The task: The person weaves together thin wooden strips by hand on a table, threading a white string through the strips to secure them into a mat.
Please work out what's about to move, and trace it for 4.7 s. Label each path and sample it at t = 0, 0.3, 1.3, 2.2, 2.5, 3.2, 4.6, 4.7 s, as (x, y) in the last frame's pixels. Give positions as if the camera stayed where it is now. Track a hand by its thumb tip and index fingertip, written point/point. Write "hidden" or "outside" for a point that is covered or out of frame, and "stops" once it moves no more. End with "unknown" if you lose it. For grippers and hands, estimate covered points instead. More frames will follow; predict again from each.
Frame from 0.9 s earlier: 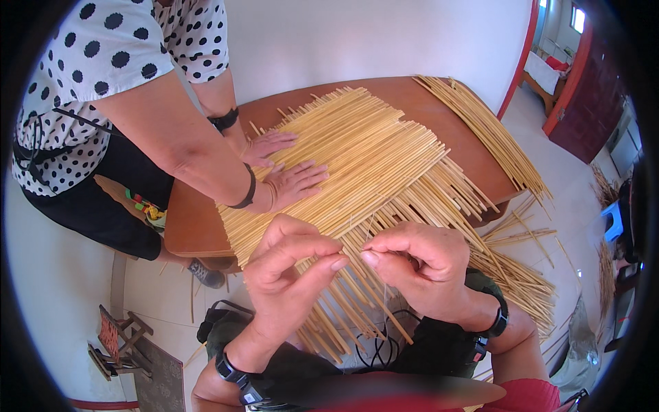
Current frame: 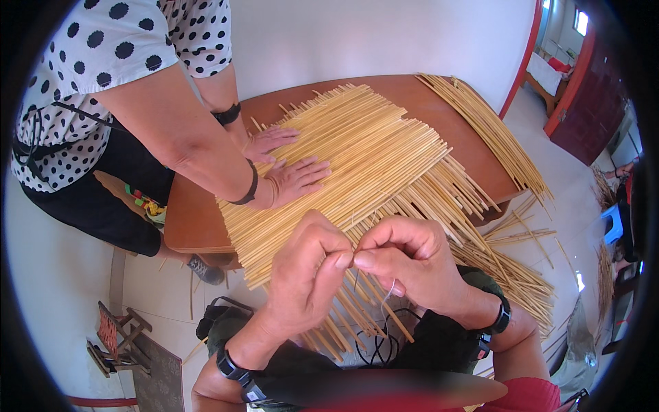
white string: (389, 290) (390, 289) (377, 283) (364, 289) (349, 324) outside outside outside
thin metal needle: hidden (358, 248) (363, 241) (357, 247) (327, 290) outside outside outside
left hand: (348, 255)/(344, 254) (351, 250)/(348, 244) (359, 255)/(363, 248) (355, 264)/(354, 252) (333, 307)/(328, 299) outside outside outside
right hand: (358, 256)/(355, 259) (362, 249)/(359, 252) (377, 258)/(379, 244) (367, 261)/(367, 242) (343, 309)/(339, 301) outside outside outside

